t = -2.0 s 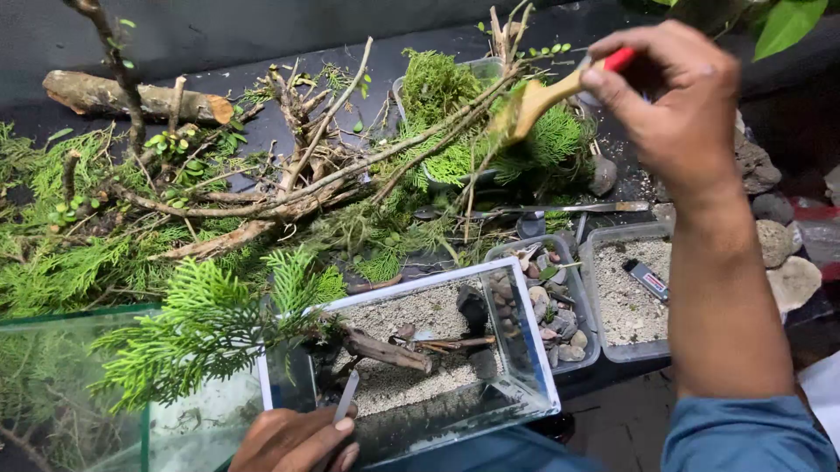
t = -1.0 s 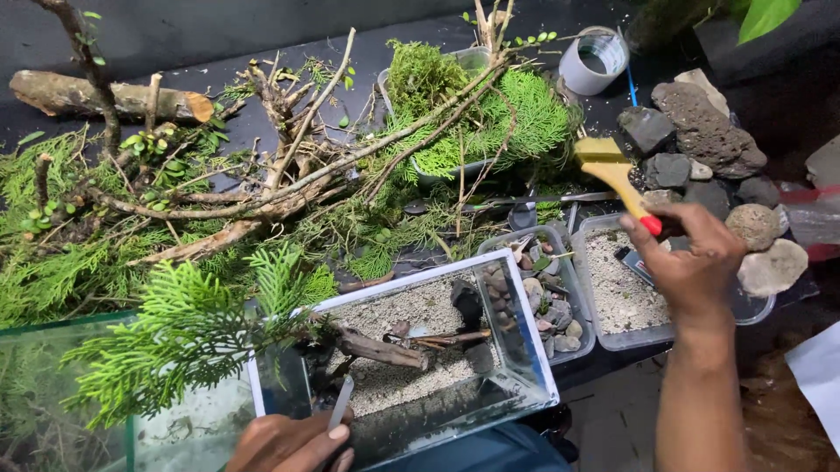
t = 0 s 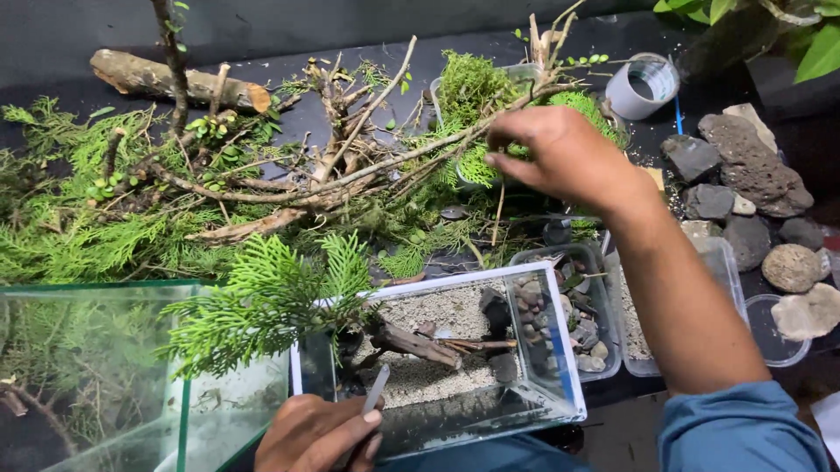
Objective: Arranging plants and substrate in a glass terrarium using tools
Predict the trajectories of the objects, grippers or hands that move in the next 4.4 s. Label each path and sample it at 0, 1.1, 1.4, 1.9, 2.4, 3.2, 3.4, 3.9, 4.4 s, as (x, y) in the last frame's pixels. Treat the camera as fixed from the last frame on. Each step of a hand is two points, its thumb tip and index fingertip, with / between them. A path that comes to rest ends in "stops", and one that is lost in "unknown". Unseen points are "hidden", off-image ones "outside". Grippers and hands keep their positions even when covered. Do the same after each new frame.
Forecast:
green conifer sprig: (564, 118) (578, 107) (574, 102) (615, 164) (661, 196) (616, 285) (595, 264) (559, 250) (481, 251)
right hand: (490, 164)/(484, 140) (614, 92)/(632, 81) (599, 105)/(627, 59) (601, 185)/(621, 113) (620, 191)/(652, 180) (642, 305)/(602, 278) (545, 288)/(561, 262) (519, 273)/(514, 241) (466, 268)/(445, 240)

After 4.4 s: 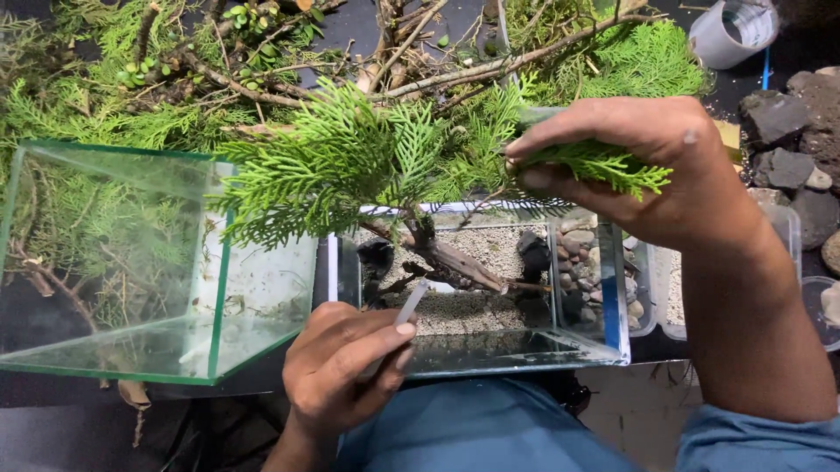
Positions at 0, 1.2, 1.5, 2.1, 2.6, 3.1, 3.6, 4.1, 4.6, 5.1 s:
green conifer sprig: (564, 157) (631, 358) (591, 300) (687, 229) (553, 190) (576, 205) (576, 203) (599, 108) (600, 65) (565, 70)
thin translucent plastic tube: (408, 308) (484, 374) (448, 374) (447, 329) (374, 326) (378, 317) (370, 324) (366, 338) (372, 314) (376, 306)
left hand: (407, 345)/(405, 332) (472, 438)/(488, 395) (469, 406)/(461, 399) (472, 376)/(457, 346) (404, 356)/(385, 339) (399, 340)/(388, 329) (389, 343)/(379, 332) (393, 376)/(375, 342) (390, 363)/(377, 327) (390, 354)/(383, 324)
right hand: (530, 187)/(516, 148) (719, 394)/(588, 354) (675, 400)/(645, 212) (592, 269)/(581, 256) (520, 242)/(511, 214) (534, 241)/(536, 224) (548, 242)/(545, 218) (535, 161)/(550, 122) (537, 130)/(557, 99) (504, 129)/(525, 114)

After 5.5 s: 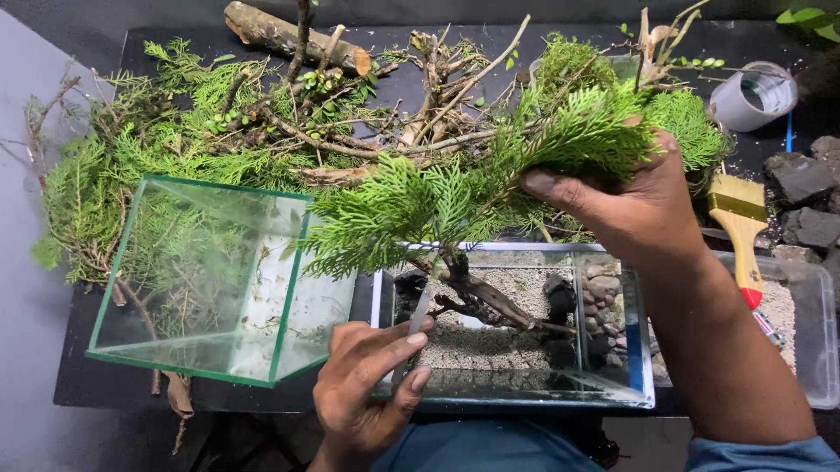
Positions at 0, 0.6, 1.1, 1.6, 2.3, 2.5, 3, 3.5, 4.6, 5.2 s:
green conifer sprig: (577, 136) (583, 134) (579, 136) (628, 115) (651, 145) (614, 141) (579, 139) (592, 126) (584, 138) (584, 134)
thin translucent plastic tube: (415, 325) (416, 324) (417, 321) (416, 327) (429, 361) (424, 353) (425, 346) (424, 338) stops
left hand: (425, 369)/(420, 343) (426, 366)/(421, 340) (424, 365)/(422, 339) (428, 371)/(420, 341) (449, 402)/(441, 374) (440, 390)/(432, 364) (436, 388)/(431, 358) stops
right hand: (527, 182)/(540, 163) (532, 175)/(541, 165) (530, 180)/(538, 164) (579, 151)/(601, 122) (589, 184)/(606, 160) (556, 186)/(568, 160) (532, 184)/(539, 158) (544, 188)/(557, 171) (523, 197)/(536, 172) (525, 193)/(538, 171)

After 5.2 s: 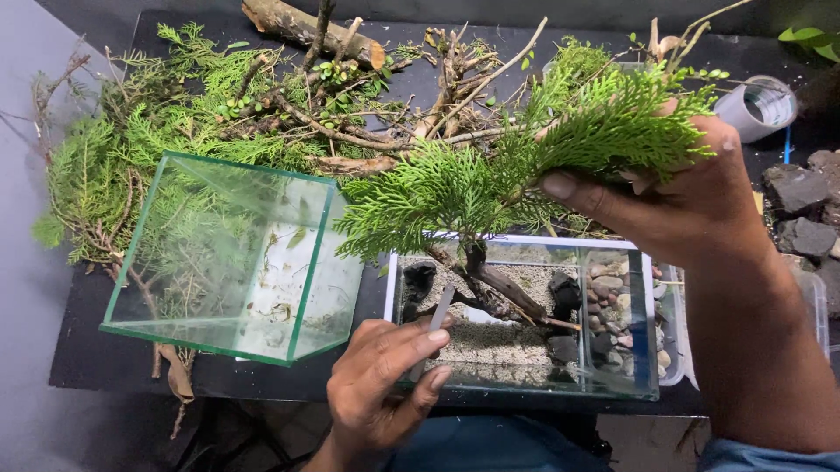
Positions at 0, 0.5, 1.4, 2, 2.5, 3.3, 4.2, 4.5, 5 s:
wooden paintbrush with red tip: (759, 205) (759, 205) (759, 205) (759, 205) (759, 205) (759, 205) (759, 205) (759, 205) (743, 239)
green conifer sprig: (606, 127) (608, 128) (830, 265) (805, 263) (766, 235) (819, 204) (758, 335) (684, 338) (622, 349)
thin translucent plastic tube: (436, 323) (436, 322) (479, 381) (590, 333) (579, 352) hidden hidden hidden (637, 313)
left hand: (445, 371)/(441, 339) (445, 371)/(441, 338) (517, 451)/(519, 403) (627, 374)/(650, 344) (602, 375)/(629, 344) (750, 394)/(733, 403) (729, 382)/(762, 299) (688, 352)/(714, 313) (668, 369)/(638, 318)
right hand: (545, 183)/(560, 162) (545, 188)/(561, 166) (763, 286)/(799, 250) (756, 318)/outside (729, 282)/(774, 238) (799, 229)/outside (756, 380)/(793, 297) (811, 237)/outside (717, 216)/(729, 191)

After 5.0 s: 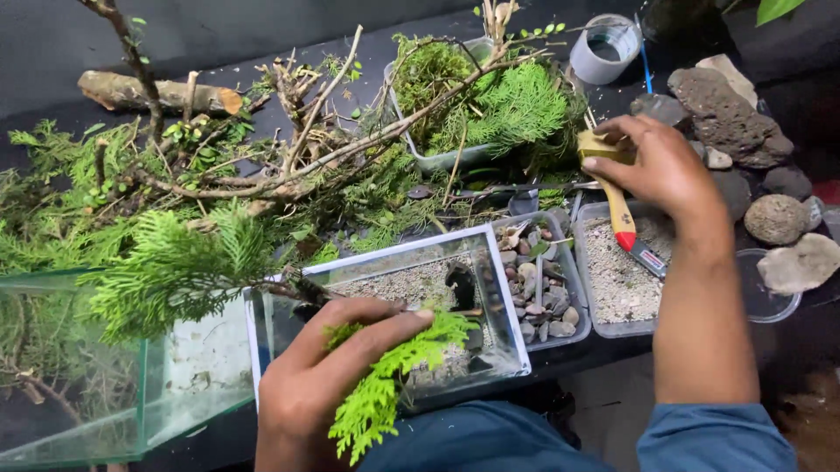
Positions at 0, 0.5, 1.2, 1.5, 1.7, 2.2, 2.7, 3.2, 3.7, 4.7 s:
wooden paintbrush with red tip: (612, 184) (615, 128) (625, 165) stops
green conifer sprig: (391, 374) (385, 345) (359, 354) (357, 361) (349, 367) (349, 359) (364, 358) (353, 359) (346, 366) (334, 349)
black and green cutting pliers: hidden hidden hidden hidden (485, 181) (544, 144) (538, 153) (541, 112) (539, 116) (568, 133)
left hand: (401, 394)/(434, 325) (365, 379)/(413, 330) (359, 359)/(392, 333) (372, 361)/(392, 331) (374, 357)/(384, 333) (363, 357)/(366, 331) (368, 372)/(368, 327) (363, 369)/(362, 330) (360, 370)/(355, 338) (350, 362)/(346, 337)
right hand: (590, 166)/(596, 139) (605, 179)/(601, 135) (489, 183)/(478, 173) (497, 188)/(490, 184) (505, 194)/(506, 177) (548, 168)/(555, 160) (544, 172)/(544, 167) (547, 128)/(540, 129) (538, 133)/(535, 117) (564, 174)/(571, 138)

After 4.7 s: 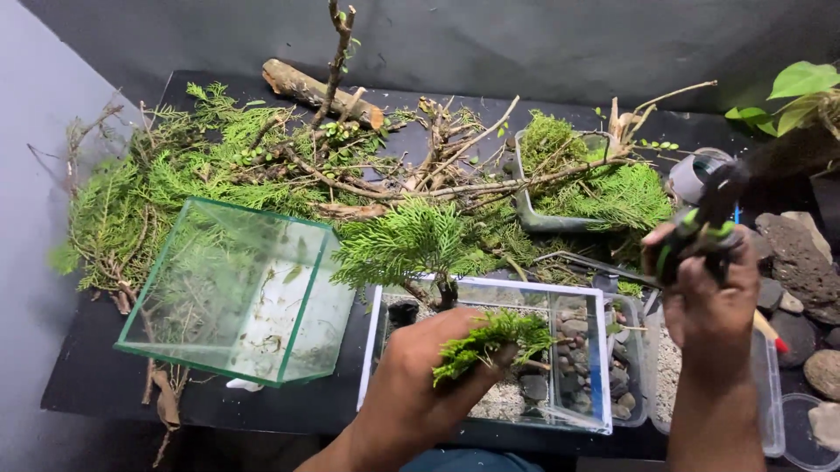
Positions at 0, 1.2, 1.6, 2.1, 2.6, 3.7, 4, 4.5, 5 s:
green conifer sprig: (496, 341) (552, 313) (558, 317) (601, 321) (637, 311) (598, 355) (586, 350) (568, 323) (561, 326)
black and green cutting pliers: (702, 233) (672, 359) (672, 361) (681, 361) (699, 350) (678, 359) (739, 348) (707, 288) (648, 296)
left hand: (510, 356)/(508, 335) (582, 323)/(577, 314) (591, 328)/(586, 325) (624, 336)/(616, 327) (649, 329)/(641, 310) (646, 353)/(651, 323) (626, 339)/(632, 318) (620, 322)/(600, 321) (609, 329)/(591, 316)
right hand: (691, 265)/(702, 238) (647, 393)/(635, 350) (651, 394)/(636, 357) (667, 383)/(672, 341) (683, 371)/(682, 344) (654, 369)/(688, 362) (731, 368)/(722, 345) (694, 308)/(691, 301) (640, 316)/(664, 299)

